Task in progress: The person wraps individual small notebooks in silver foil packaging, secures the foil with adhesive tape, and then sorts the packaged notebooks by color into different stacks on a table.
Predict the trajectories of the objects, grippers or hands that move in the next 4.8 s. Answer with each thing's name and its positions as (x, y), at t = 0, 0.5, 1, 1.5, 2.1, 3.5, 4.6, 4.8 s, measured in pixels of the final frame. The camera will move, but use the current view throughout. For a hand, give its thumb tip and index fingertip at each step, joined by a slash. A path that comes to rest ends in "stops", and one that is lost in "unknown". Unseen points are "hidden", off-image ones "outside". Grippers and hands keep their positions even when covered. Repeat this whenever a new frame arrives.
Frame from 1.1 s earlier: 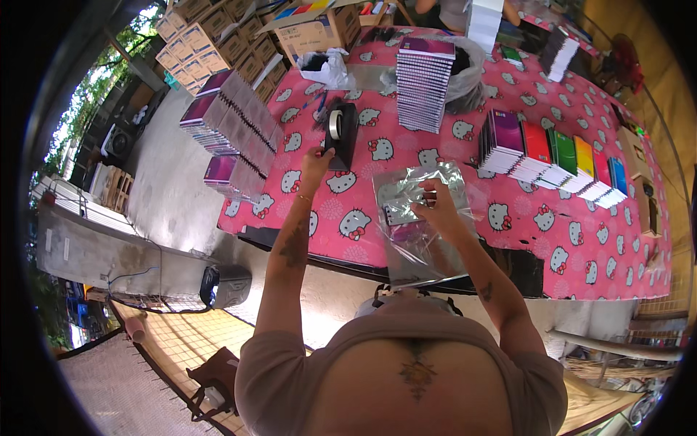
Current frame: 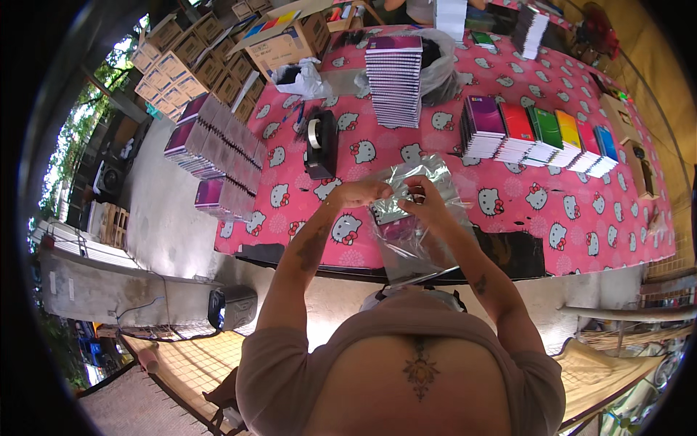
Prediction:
plastic-wrapped bundle of small purple spiral notebooks: (396, 216) (389, 190) (415, 211) (412, 212) (409, 212) (414, 217) (415, 220) (407, 221)
left hand: (388, 192)/(388, 195) (396, 194)/(371, 167) (400, 211)/(391, 186) (317, 158)/(317, 158) (369, 192)/(374, 185) (405, 222)/(414, 188) (411, 206)/(405, 184) (325, 153)/(313, 153)
right hand: (400, 201)/(407, 181) (402, 252)/(402, 229) (421, 221)/(421, 192) (406, 211)/(409, 199) (395, 217)/(400, 197) (412, 197)/(412, 189) (421, 215)/(428, 195) (420, 211)/(426, 196)

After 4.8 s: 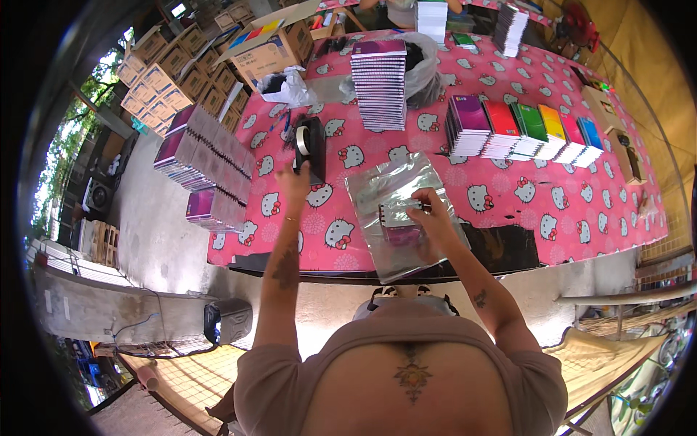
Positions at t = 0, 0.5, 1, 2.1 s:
plastic-wrapped bundle of small purple spiral notebooks: (402, 221) (405, 221) (403, 222) (201, 194)
left hand: (318, 158)/(307, 158) (300, 173)/(296, 177) (400, 203)/(400, 203) (187, 198)/(196, 218)
right hand: (414, 211)/(419, 196) (411, 211)/(417, 198) (411, 213)/(419, 197) (411, 243)/(416, 220)

